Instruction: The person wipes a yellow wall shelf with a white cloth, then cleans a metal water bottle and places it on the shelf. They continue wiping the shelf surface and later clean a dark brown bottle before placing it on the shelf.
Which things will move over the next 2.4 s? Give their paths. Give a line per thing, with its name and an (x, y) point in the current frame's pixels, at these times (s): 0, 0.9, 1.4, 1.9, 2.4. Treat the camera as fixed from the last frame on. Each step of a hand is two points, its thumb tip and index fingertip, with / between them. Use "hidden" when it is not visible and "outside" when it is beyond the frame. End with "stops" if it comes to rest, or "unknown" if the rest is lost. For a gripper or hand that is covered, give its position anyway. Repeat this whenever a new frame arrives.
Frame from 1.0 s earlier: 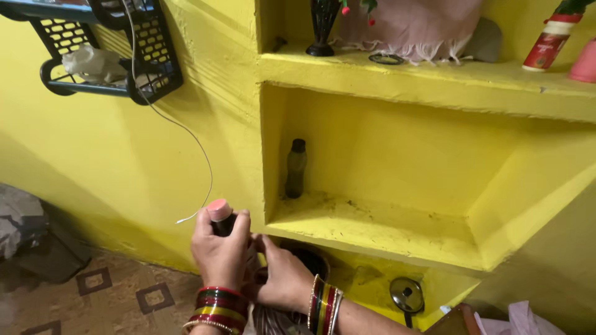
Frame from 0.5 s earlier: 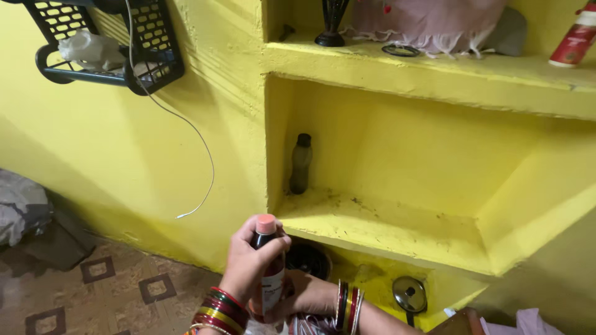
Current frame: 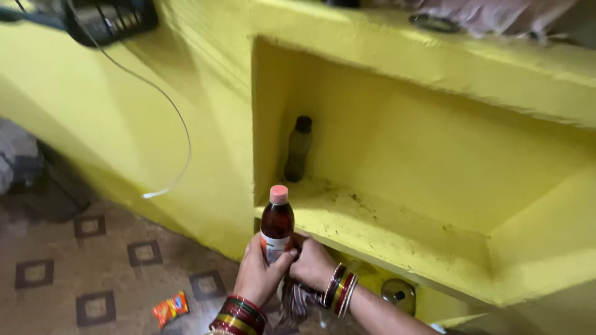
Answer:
dark brown bottle with pink cap: (277, 231) (314, 203) (313, 194) (319, 182) (322, 174)
white cloth with red stripes: (298, 300) (330, 256) (325, 254) (330, 248) (335, 244)
left hand: (293, 253)/(270, 235) (317, 228)/(299, 215) (311, 218)/(300, 201) (316, 208)/(309, 196) (326, 215)/(320, 200)
right hand: (283, 265)/(279, 243) (314, 227)/(323, 208) (308, 211)/(316, 201) (313, 200)/(320, 195) (318, 195)/(328, 190)

